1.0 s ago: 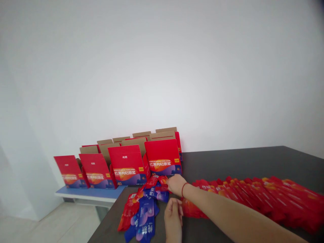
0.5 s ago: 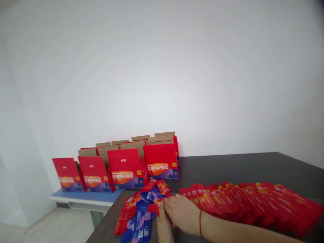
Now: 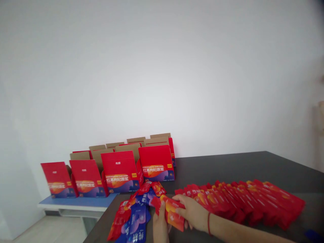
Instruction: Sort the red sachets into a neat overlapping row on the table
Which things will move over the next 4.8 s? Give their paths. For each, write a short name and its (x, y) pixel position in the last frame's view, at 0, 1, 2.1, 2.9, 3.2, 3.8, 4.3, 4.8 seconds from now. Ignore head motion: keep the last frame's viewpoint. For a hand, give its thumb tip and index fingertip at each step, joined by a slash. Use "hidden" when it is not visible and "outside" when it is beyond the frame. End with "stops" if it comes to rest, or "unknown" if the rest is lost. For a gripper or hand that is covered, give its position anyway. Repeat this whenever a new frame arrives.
red sachet: (171, 211) (180, 206) (183, 209) hidden hidden hidden hidden hidden
red sachet: (158, 189) (158, 189) (158, 189) (156, 188) (155, 187) (158, 186) (190, 186) (196, 186)
left hand: (165, 201)/(167, 202) (165, 212)/(162, 198) (179, 223)/(184, 208) (188, 226)/(185, 205) (187, 226)/(185, 204) (184, 224)/(185, 206) (179, 204)/(182, 195) (204, 210)/(206, 197)
right hand: (177, 211)/(171, 203) (184, 199)/(177, 202) (187, 199)/(187, 205) (160, 197)/(160, 191) (159, 200)/(159, 192) (163, 186)/(162, 189) (191, 181)/(191, 182) (194, 185)/(193, 184)

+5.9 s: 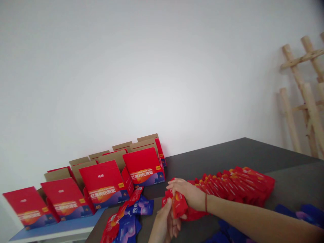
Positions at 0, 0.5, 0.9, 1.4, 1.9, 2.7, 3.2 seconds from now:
red sachet: (178, 204) (168, 194) (172, 198) (174, 201) (179, 205) (200, 194) hidden
left hand: (172, 199)/(180, 211) (175, 202)/(175, 208) (183, 206)/(185, 217) (183, 207)/(189, 220) (191, 213)/(193, 227) (181, 211)/(185, 214) (178, 211)/(182, 206)
right hand: (176, 199)/(172, 198) (170, 197)/(168, 199) (168, 185)/(169, 191) (169, 183)/(173, 192) (168, 185)/(174, 191) (190, 180)/(191, 180) (193, 183)/(189, 179)

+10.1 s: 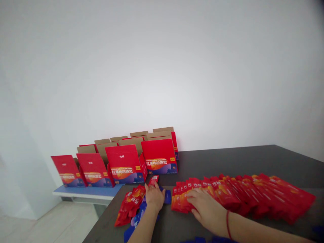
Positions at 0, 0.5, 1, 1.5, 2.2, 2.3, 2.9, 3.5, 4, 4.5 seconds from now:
red sachet: (153, 182) (154, 197) (163, 206) (177, 232) (177, 226) (177, 225) (201, 190) (219, 188) hidden hidden
blue sachet: (167, 196) (167, 196) (167, 196) (167, 196) (167, 196) (167, 196) (167, 196) (167, 196) (167, 196) (157, 216)
left hand: (164, 189)/(155, 183) (156, 209)/(155, 198) (154, 204)/(156, 208) (165, 208)/(163, 219) (167, 207)/(166, 221) (166, 206)/(166, 220) unknown
right hand: (194, 210)/(187, 205) (167, 229)/(163, 218) (170, 212)/(161, 195) (178, 219)/(184, 227) outside/(178, 237) outside/(179, 238) (208, 201)/(208, 206) (219, 192)/(222, 193) (210, 193)/(210, 196) (165, 232)/(162, 213)

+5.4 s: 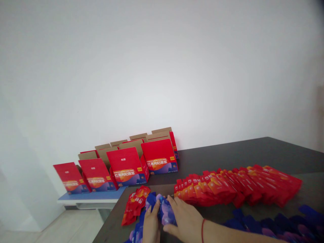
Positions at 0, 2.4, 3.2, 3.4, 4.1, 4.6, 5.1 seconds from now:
blue sachet: hidden (164, 207) (167, 205) (165, 202) (170, 211) (172, 219) (169, 222)
left hand: (160, 199)/(161, 198) (165, 215)/(163, 201) (160, 210)/(170, 200) (158, 206)/(156, 190) (165, 202)/(161, 199) (165, 200)/(166, 203) (163, 199)/(164, 204)

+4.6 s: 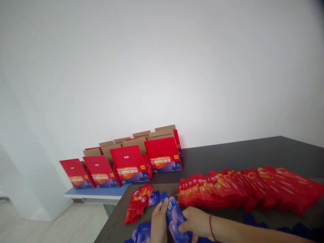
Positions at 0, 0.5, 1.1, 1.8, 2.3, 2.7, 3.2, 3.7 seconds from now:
blue sachet: (176, 220) (173, 223) (177, 231) hidden hidden hidden hidden hidden
blue sachet: (143, 234) (143, 234) (143, 234) (143, 234) (143, 234) (143, 234) (159, 227) (175, 203)
left hand: (169, 199)/(170, 203) (167, 199)/(167, 204) (178, 205)/(179, 207) (174, 202)/(175, 202) (173, 202)/(174, 202) (153, 217)/(152, 218) (153, 222)/(159, 213) (166, 211)/(160, 192)
right hand: (182, 232)/(176, 232) (181, 238)/(179, 235) (183, 242)/(176, 231) outside unknown

